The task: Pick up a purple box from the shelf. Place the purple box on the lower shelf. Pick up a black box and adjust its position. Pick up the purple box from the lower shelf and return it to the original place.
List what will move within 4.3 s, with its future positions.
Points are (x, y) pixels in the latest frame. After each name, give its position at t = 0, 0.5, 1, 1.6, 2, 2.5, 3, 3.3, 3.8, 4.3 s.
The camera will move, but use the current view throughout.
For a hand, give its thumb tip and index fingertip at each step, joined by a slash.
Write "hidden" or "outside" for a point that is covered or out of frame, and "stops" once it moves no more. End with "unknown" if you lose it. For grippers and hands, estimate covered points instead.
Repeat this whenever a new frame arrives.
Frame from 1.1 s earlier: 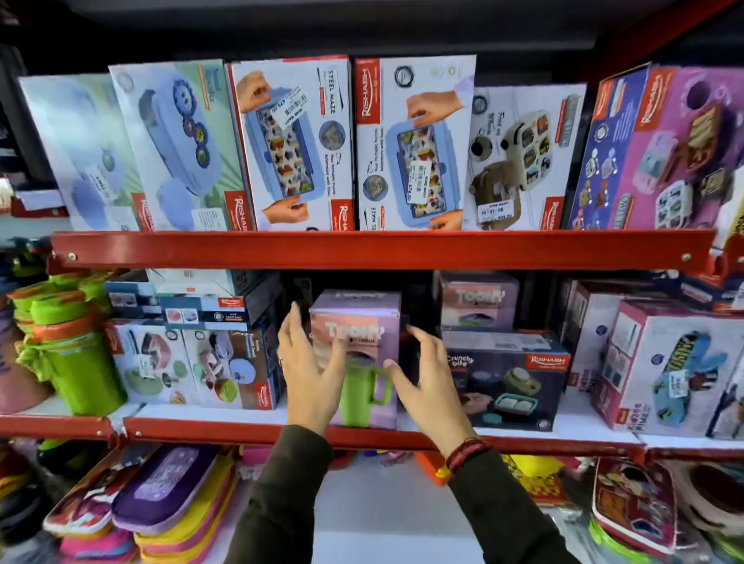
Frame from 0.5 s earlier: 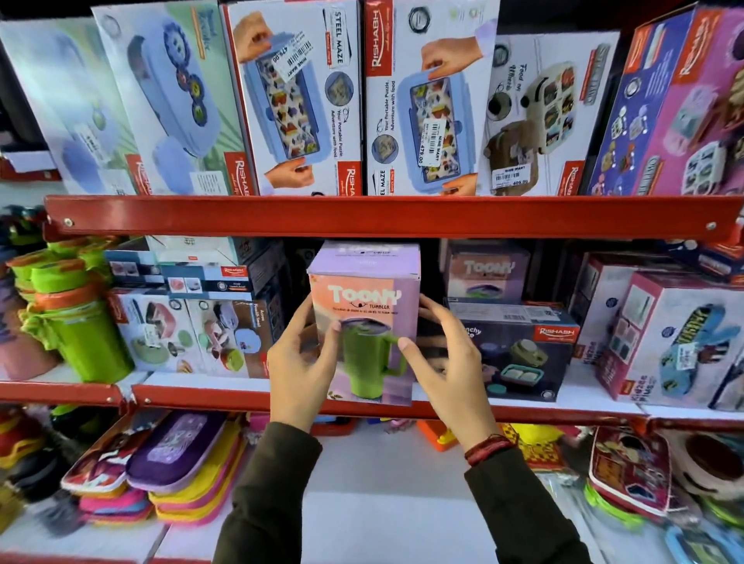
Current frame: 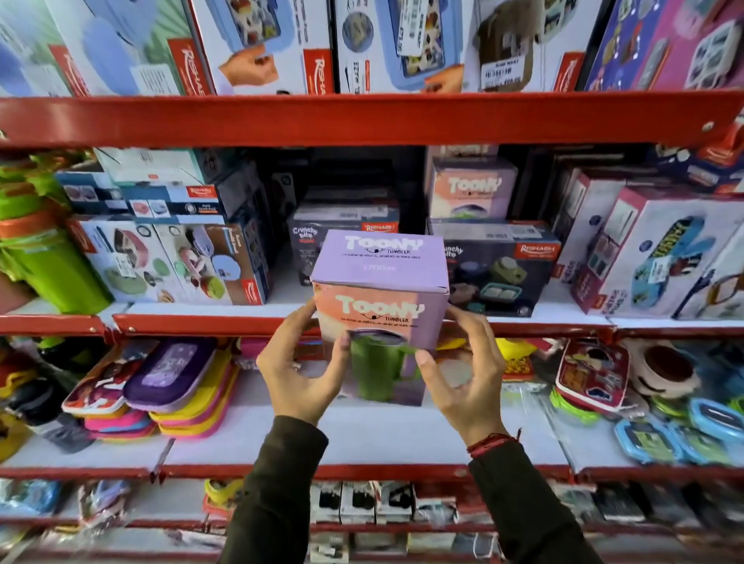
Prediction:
purple Toony tumbler box: (379, 320) (402, 398) (408, 402) stops
black Crunchy Bite lunchbox box: (493, 269) (493, 269) (493, 269) (493, 269) (487, 268) (448, 252) (405, 251) (340, 264) (334, 268) (336, 271)
left hand: (342, 326)/(322, 304) (379, 417)/(362, 389) (386, 418)/(371, 397) (405, 315)/(398, 287) (429, 275)/(421, 248) (371, 251)/(363, 228) (331, 256)/(324, 229) (282, 278)/(272, 253) (282, 286)/(267, 257) (365, 403)/(361, 369)
right hand: (425, 347)/(445, 306) (434, 427)/(443, 394) (443, 423)/(443, 399) (503, 330)/(515, 303) (532, 299)/(541, 277) (511, 267)/(526, 249) (465, 276)/(480, 256) (397, 291)/(407, 273) (390, 297)/(404, 277) (461, 403)/(457, 383)

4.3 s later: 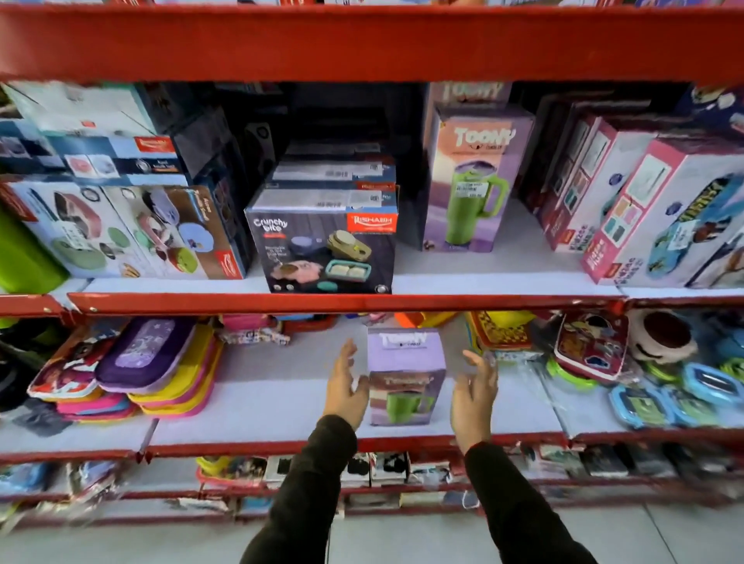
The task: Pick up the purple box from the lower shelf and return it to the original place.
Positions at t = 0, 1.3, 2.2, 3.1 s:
purple Toony tumbler box: (405, 378) (481, 309) (505, 215) (521, 202)
left hand: (360, 380)/(354, 344) (424, 272)/(412, 243) (473, 208)/(446, 169) (483, 103)/(495, 48)
right hand: (461, 378)/(457, 357) (550, 302)/(556, 271) (538, 224)/(559, 184) (635, 78)/(660, 26)

